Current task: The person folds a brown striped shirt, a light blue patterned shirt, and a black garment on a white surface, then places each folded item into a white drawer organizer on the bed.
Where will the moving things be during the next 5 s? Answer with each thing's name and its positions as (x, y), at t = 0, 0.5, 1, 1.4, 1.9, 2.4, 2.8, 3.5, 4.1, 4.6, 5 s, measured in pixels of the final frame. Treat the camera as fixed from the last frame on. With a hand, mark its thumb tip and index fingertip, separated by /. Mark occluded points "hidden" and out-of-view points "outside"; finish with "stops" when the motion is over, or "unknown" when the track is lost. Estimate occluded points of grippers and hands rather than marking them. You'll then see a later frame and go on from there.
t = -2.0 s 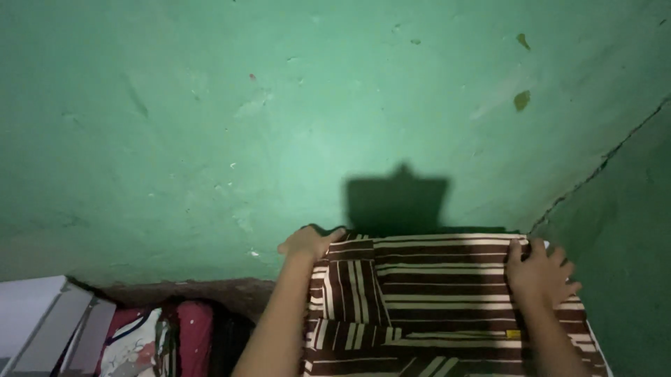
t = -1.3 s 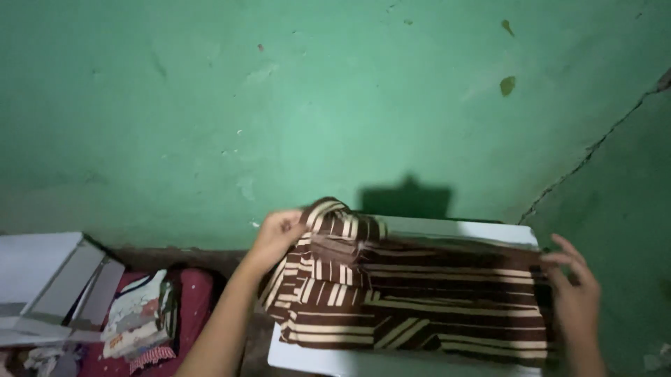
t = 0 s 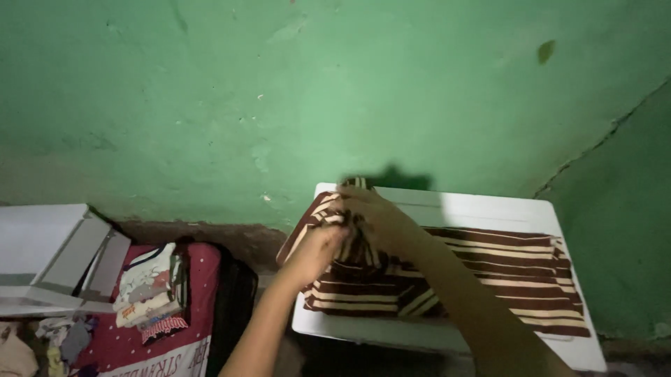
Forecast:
brown striped shirt: (430, 270) (413, 263) (429, 270) (442, 266) (451, 269) (440, 273) (431, 272) (437, 274) (427, 274) (437, 279) (430, 277)
left hand: (344, 233)/(341, 243) (342, 236)/(336, 251) (341, 241)/(331, 253) (375, 237)/(370, 239) (391, 236)/(381, 235) (412, 243)/(405, 240) (464, 288)/(468, 260) (342, 226)/(348, 216) (332, 213)/(334, 210) (357, 205)/(365, 191) (346, 226)/(340, 197)
right hand: (362, 221)/(342, 198) (433, 199)/(421, 165) (571, 242)/(561, 233) (555, 279)/(559, 273) (605, 253)/(593, 246) (554, 266)/(552, 265) (491, 248)/(507, 226) (484, 254)/(496, 231) (519, 250)/(521, 245) (494, 245)/(495, 228) (469, 262)/(484, 228)

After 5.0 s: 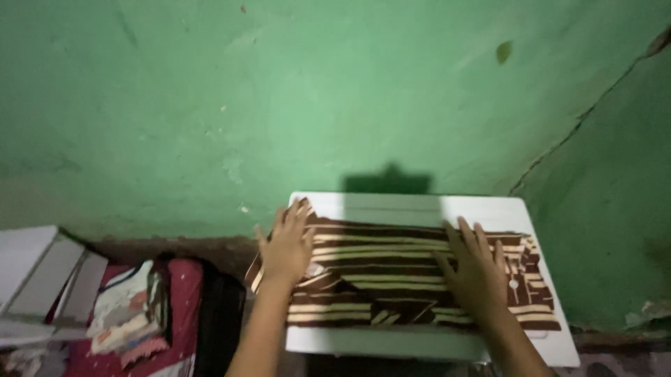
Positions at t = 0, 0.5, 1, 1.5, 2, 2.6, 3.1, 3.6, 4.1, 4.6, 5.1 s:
brown striped shirt: (398, 272) (381, 264) (372, 269) (334, 268) (329, 263) (323, 267) (345, 259) (313, 259) (287, 260) (309, 243) (330, 245)
left hand: (315, 228)/(307, 199) (342, 239)/(348, 200) (455, 287)/(457, 251) (359, 235)/(372, 234) (366, 240)/(345, 225) (362, 262)/(352, 230) (358, 266)/(374, 246) (287, 244)/(299, 261) (278, 272)/(270, 262) (300, 254)/(312, 244) (320, 230)/(305, 217)
right hand: (436, 255)/(448, 220) (473, 257)/(519, 239) (482, 270)/(490, 267) (378, 271)/(381, 256) (372, 270)/(372, 234) (393, 258)/(420, 258) (403, 242)/(401, 245) (304, 285)/(306, 256) (299, 274)/(310, 227) (314, 251)/(323, 217) (337, 257)/(335, 220)

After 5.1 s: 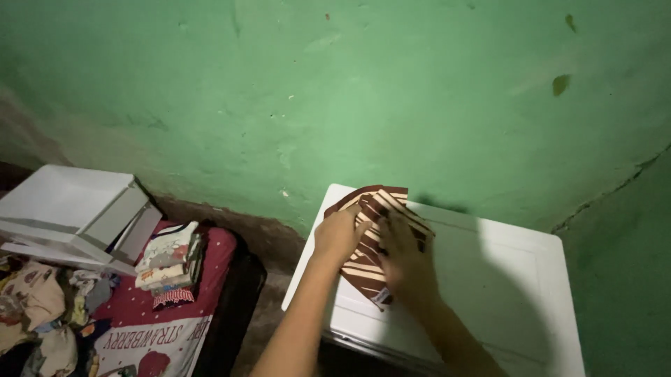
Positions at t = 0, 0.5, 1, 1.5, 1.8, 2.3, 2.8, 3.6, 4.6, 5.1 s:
brown striped shirt: (375, 239) (392, 242) (401, 257) (400, 253) (325, 276) (145, 340) outside outside outside outside
left hand: (370, 223)/(359, 207) (394, 250)/(390, 222) (417, 280)/(400, 242) (409, 272)/(374, 235) (301, 295)/(311, 262) outside/(129, 322) outside outside outside outside
right hand: (379, 252)/(386, 217) (391, 257)/(401, 227) (410, 242)/(414, 235) (414, 232)/(397, 231) (382, 244)/(374, 222) (228, 281)/(233, 266) (76, 334)/(79, 316) outside outside outside

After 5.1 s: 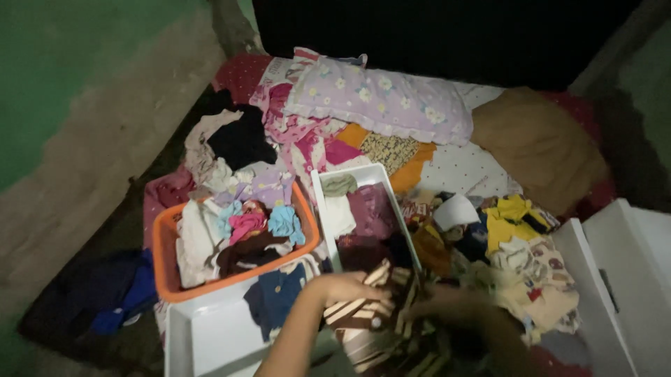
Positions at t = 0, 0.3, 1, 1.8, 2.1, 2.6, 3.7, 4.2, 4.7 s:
brown striped shirt: (383, 319) (367, 288) (366, 217) (361, 199) (360, 203) (368, 198) (363, 192) stops
black garment: (454, 319) (454, 319) (454, 319) (454, 319) (454, 319) (454, 319) (454, 319) (465, 323) (453, 343)
pale green garment: hidden hidden hidden hidden hidden (472, 269) (520, 272) (530, 283) (530, 283)
left hand: (385, 295)/(386, 291) (332, 236)/(332, 239) (360, 220)/(341, 203) (362, 198)/(361, 186) (361, 199)/(358, 190) (363, 205)/(365, 186) (475, 337)/(458, 289) (465, 303)/(455, 281) (427, 323)/(436, 308)
right hand: (406, 313)/(394, 298) (388, 282)/(381, 279) (378, 210)/(388, 200) (362, 199)/(366, 186) (364, 208)/(365, 190) (376, 238)/(378, 217) (496, 307)/(504, 300) (494, 305)/(488, 289) (469, 282)/(475, 281)

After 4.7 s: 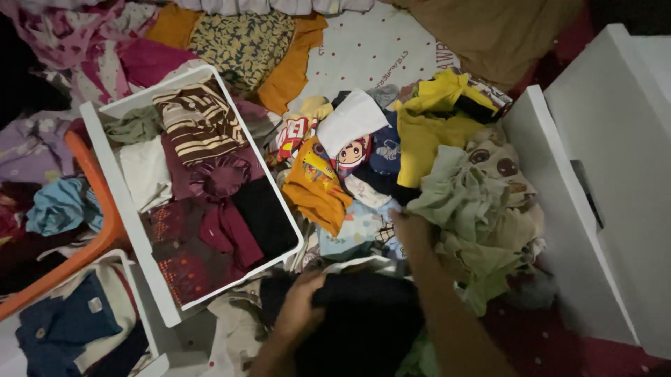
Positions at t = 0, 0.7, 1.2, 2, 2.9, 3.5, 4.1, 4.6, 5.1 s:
light blue car-print shirt: (356, 232) (371, 216) (313, 235) outside hidden hidden hidden hidden hidden
light blue patterned shorts: hidden hidden (420, 236) (606, 313) hidden hidden hidden hidden hidden
black garment: (362, 319) (338, 328) (338, 328) (338, 328) (338, 328) hidden hidden hidden hidden
left hand: (322, 301)/(333, 276) (342, 237)/(346, 222) (326, 259)/(300, 210) (244, 304)/(259, 218) unknown
right hand: (388, 215)/(398, 209) (430, 186)/(409, 175) (417, 261)/(412, 252) (535, 265)/(541, 257) unknown

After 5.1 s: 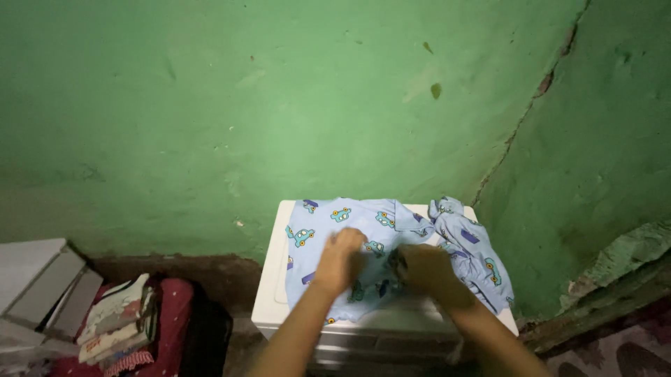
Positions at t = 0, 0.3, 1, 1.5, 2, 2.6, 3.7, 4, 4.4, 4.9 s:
light blue car-print shirt: (351, 251) (339, 248) (359, 228) (351, 208) (333, 182) (362, 184) (373, 209) (369, 223) (350, 204) (352, 255)
left hand: (357, 254)/(360, 238) (379, 298)/(371, 278) (347, 229)/(350, 207) (284, 156)/(293, 140) (255, 103)/(260, 103) (259, 98)/(275, 121) (264, 109)/(281, 118) (279, 141)/(277, 147) (251, 201)/(251, 214) (258, 288)/(260, 284)
right hand: (396, 259)/(404, 254) (393, 260)/(396, 257) (396, 233)/(382, 213) (428, 205)/(427, 202) (448, 153)/(454, 162) (482, 131)/(469, 150) (514, 154)/(509, 159) (497, 175)/(494, 184) (497, 220)/(498, 237) (449, 304)/(445, 312)

